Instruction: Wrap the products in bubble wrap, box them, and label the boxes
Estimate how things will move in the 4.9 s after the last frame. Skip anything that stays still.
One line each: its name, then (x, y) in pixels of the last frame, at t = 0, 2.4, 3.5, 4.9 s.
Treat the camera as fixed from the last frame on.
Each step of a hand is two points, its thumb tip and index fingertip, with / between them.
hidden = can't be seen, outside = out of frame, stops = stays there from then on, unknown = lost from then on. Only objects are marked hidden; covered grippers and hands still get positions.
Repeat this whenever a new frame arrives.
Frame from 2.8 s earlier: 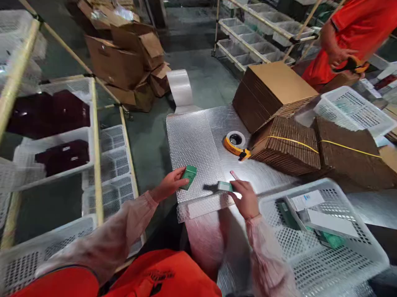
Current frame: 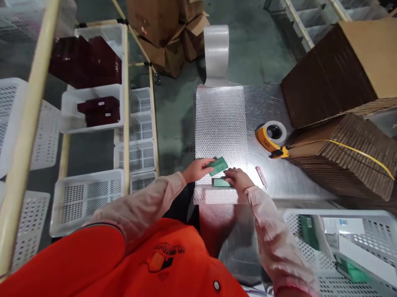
small green box: (218, 167) (227, 150) (224, 155) hidden
small green box: (221, 182) hidden (225, 162) hidden
bubble-wrapped long white box bundle: (217, 196) (226, 159) (217, 160) hidden
bubble wrap sheet from roll: (220, 128) (219, 111) (214, 109) (219, 112)
left hand: (213, 170)/(216, 162) (227, 163)/(224, 145) (219, 171)/(220, 152) (276, 183)/(282, 185)
right hand: (228, 177)/(225, 174) (229, 157)/(225, 149) (227, 159)/(224, 158) unknown

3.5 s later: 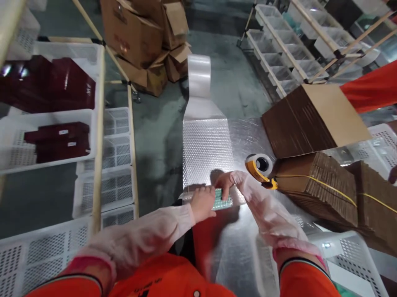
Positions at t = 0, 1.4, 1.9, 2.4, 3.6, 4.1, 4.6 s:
small green box: (220, 196) hidden (220, 187) (220, 187) (220, 187) (228, 196) (237, 204)
small green box: (221, 204) hidden (221, 191) (221, 191) (221, 191) (227, 200) (236, 209)
bubble-wrapped long white box bundle: (212, 200) hidden (214, 197) (214, 197) (214, 197) (222, 201) (231, 212)
bubble wrap sheet from roll: (207, 150) (210, 148) (211, 143) (208, 140) stops
pink utility knife: hidden (264, 216) (232, 164) (224, 165) (210, 146) (210, 148) (216, 151)
left hand: (215, 214)/(214, 190) (270, 217)/(275, 221) (229, 164)/(226, 164) (211, 170)/(214, 170) (211, 159)/(214, 151) (210, 159)/(213, 151) (207, 161)/(213, 153)

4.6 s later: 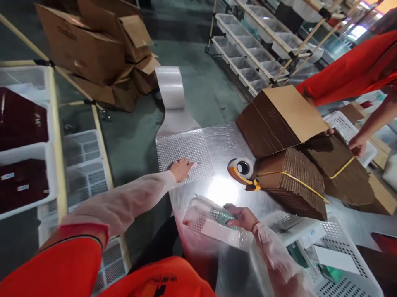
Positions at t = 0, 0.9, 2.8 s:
bubble-wrapped long white box bundle: (217, 224) (226, 233) hidden
bubble wrap sheet from roll: (183, 152) (188, 159) (188, 159)
yellow tape dispenser: (243, 172) (244, 173) (189, 270)
left hand: (188, 175)/(193, 164) (242, 176)/(246, 174) outside/(193, 264)
right hand: (226, 224)/(226, 219) (238, 259)/(230, 241) unknown

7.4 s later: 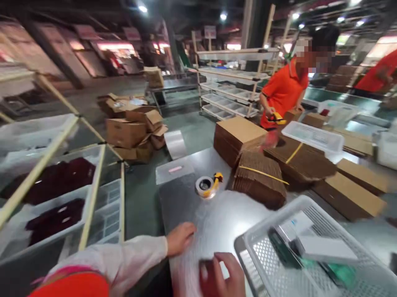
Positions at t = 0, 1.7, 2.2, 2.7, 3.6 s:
bubble wrap sheet from roll: (176, 171) (186, 209) (187, 204) (187, 199) (189, 198)
pink utility knife: (176, 169) (210, 249) (226, 215) stops
long white box: (326, 248) (326, 248) (325, 253) (269, 228) (202, 253)
left hand: (190, 237)/(197, 232) (208, 249)/(209, 256) (301, 249)/(303, 233) (260, 247)/(265, 225) (192, 269)/(202, 255)
right hand: (217, 260)/(213, 256) (213, 290)/(209, 275) unknown

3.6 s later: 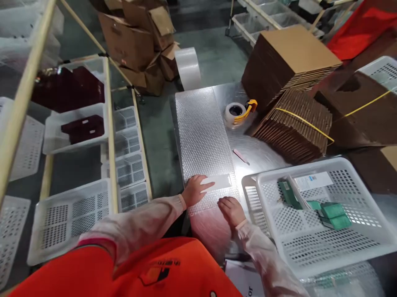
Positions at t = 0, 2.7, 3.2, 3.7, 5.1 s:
long white box: (214, 182) hidden hidden (225, 176) (193, 166)
small green box: (331, 211) (331, 211) (334, 218) (262, 150) (207, 160)
left hand: (205, 190)/(214, 183) (325, 218)/(324, 211) (328, 222)/(335, 208) (256, 160)/(272, 145) (203, 159)/(208, 156)
right hand: (221, 206)/(216, 203) outside unknown

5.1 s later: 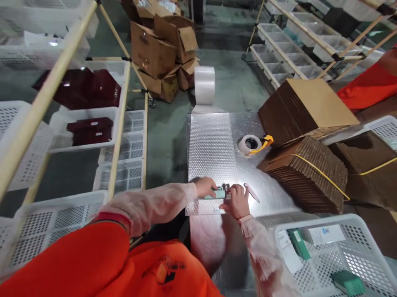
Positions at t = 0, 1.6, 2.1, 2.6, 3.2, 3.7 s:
bubble wrap sheet from roll: (212, 150) (212, 147) (211, 144) (211, 140) (210, 149) (209, 142)
long white box: (206, 207) (217, 187) (215, 182) (213, 173) (214, 193) (210, 177)
small green box: (216, 194) (215, 175) (217, 176) (218, 177) (218, 175) (217, 174)
left hand: (214, 194)/(218, 190) (211, 185)/(212, 179) (209, 184)/(210, 175) (210, 181)/(214, 158) (209, 204)/(214, 180) (209, 185)/(212, 164)

